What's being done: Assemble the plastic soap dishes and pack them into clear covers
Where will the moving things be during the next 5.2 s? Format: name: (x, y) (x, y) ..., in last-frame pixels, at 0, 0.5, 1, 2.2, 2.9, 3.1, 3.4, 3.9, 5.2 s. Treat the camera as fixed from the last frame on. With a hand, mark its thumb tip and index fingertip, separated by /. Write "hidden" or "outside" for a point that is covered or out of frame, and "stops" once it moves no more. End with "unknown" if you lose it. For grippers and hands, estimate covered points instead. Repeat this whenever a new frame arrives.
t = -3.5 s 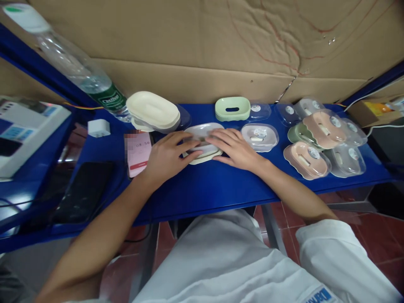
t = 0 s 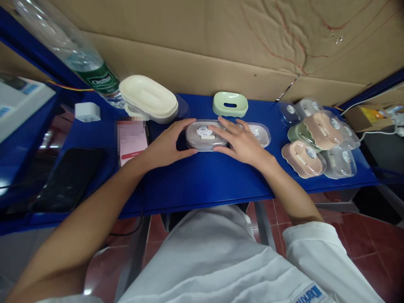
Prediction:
lilac slotted soap dish: (206, 138) (199, 128) (202, 124) (221, 106) stops
clear cover with sticker: (206, 133) (200, 123) (203, 119) (221, 101) stops
lilac soap dish in clear cover: (256, 135) (252, 134) (255, 126) (262, 124) (259, 115) stops
green slotted soap dish: (230, 104) (230, 104) (230, 104) (214, 141) (214, 149) (214, 149) (214, 149) (214, 138) (208, 136)
cream soap dish base: (148, 96) (148, 96) (148, 96) (148, 96) (148, 96) (148, 96) (149, 96) (161, 93) (200, 150)
lilac slotted soap dish: (156, 117) (156, 117) (156, 117) (156, 117) (156, 117) (156, 117) (160, 119) (168, 122) (164, 116)
clear cover with sticker: (288, 112) (288, 112) (288, 112) (288, 112) (285, 111) (283, 113) (278, 109) (280, 112) (280, 112)
left hand: (199, 151)/(195, 121) (193, 139)/(193, 123) (192, 139)/(198, 127) (198, 152)/(201, 148) (202, 159)/(199, 154) (199, 151)/(200, 144) (169, 123)/(169, 105) (173, 124)/(177, 123) (195, 147)/(202, 137)
right hand: (214, 149)/(209, 127) (224, 147)/(224, 122) (236, 130)/(239, 109) (251, 136)/(250, 139) (281, 103)/(282, 105) (281, 101)/(278, 109) (269, 98)/(266, 96) (208, 154)/(206, 133) (209, 151)/(198, 139)

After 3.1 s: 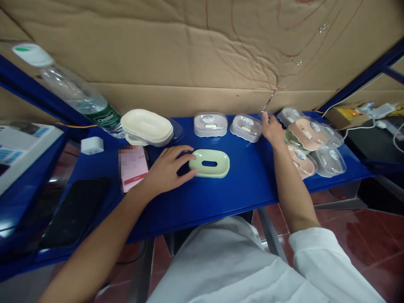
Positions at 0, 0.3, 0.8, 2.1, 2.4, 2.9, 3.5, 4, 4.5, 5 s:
green slotted soap dish: (210, 163) (210, 163) (209, 153) (203, 153) (205, 150) (203, 150) (205, 150) (205, 150) (206, 153) (209, 152)
cream soap dish base: (146, 125) (148, 125) (158, 122) (197, 166) (197, 162) hidden hidden hidden hidden hidden
lilac slotted soap dish: (154, 142) (158, 143) (165, 145) (162, 141) (160, 140) (149, 126) (146, 126) (161, 129) (173, 134) (172, 134)
clear cover with sticker: (177, 130) (177, 130) (177, 130) (177, 130) (177, 130) (177, 130) (173, 130) (200, 148) (205, 149) (209, 150)
left hand: (196, 168)/(196, 161) (166, 146)/(165, 131) (170, 147)/(173, 145) (192, 164)/(198, 155) (177, 156)/(175, 138) (154, 139)/(155, 128) (153, 139)/(156, 129) (162, 142)/(166, 135) (176, 151)/(180, 140) (172, 151)/(172, 138)
right hand: (264, 113)/(264, 119) (251, 113)/(250, 111) (204, 170)/(201, 150) (206, 167)/(194, 156) (213, 166)/(197, 153) (196, 157)/(194, 148) (170, 147)/(172, 127) (205, 159)/(195, 143) (212, 167)/(202, 145) (212, 170)/(206, 146)

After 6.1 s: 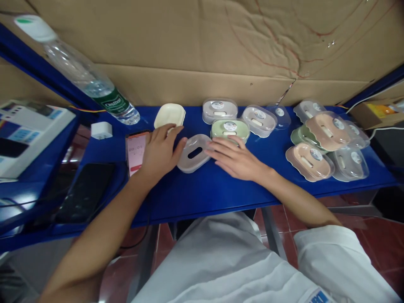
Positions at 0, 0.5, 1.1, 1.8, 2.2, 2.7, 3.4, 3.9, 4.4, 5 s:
lilac soap dish in clear cover: (259, 120) (259, 120) (259, 120) (259, 121) (249, 114) stops
lilac slotted soap dish: (194, 153) (212, 143) (201, 154) (197, 153) (199, 153) (204, 158) stops
cream soap dish base: (169, 119) (186, 145) (185, 168) (202, 167) (205, 166) hidden hidden hidden hidden hidden
clear cover with sticker: (279, 115) (279, 115) (279, 115) (279, 115) (278, 115) (274, 119) (268, 114) (278, 114) (277, 121) (244, 124)
left hand: (185, 140)/(185, 129) (191, 163)/(192, 159) (187, 159)/(187, 135) (192, 172)/(202, 153) (199, 167)/(205, 153) (198, 166)/(209, 158) (201, 173)/(203, 142) (201, 173)/(203, 142) (200, 177)/(199, 139) (200, 177)/(199, 135)
right hand: (217, 161)/(203, 153) (222, 164)/(214, 153) (210, 169)/(202, 162) (286, 115)/(280, 107) (273, 124)/(276, 108) (261, 128)/(275, 115) (284, 108)/(278, 107) (271, 122)/(280, 108) (267, 126)/(277, 116) (239, 140)/(239, 114)

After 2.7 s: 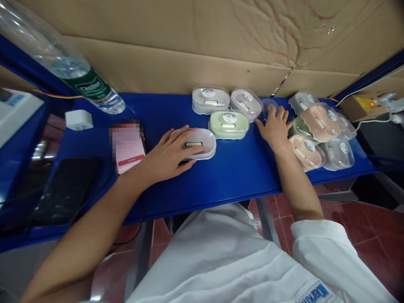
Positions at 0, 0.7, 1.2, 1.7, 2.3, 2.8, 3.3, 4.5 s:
lilac slotted soap dish: (193, 144) (193, 144) (193, 144) (193, 144) (193, 144) (196, 150) (198, 150) (176, 121)
clear cover with sticker: (270, 110) (266, 104) (274, 105) (273, 113) (242, 113) (200, 145) (200, 145) (177, 116)
pink soap dish in clear cover: (321, 122) (321, 122) (321, 122) (321, 122) (321, 122) (321, 122) (321, 122) (292, 103)
left hand: (194, 159)/(205, 150) (197, 165)/(198, 133) (197, 166)/(198, 134) (196, 170)/(194, 130) (196, 169)/(194, 126) (197, 167)/(194, 126) (196, 162)/(197, 132) (180, 136)/(180, 120)
right hand: (257, 120)/(271, 106) (283, 98)/(275, 97) (267, 113)/(276, 99) (263, 118)/(272, 108) (237, 131)/(237, 103) (209, 166)/(193, 150) (210, 163)/(199, 138) (281, 115)/(291, 91)

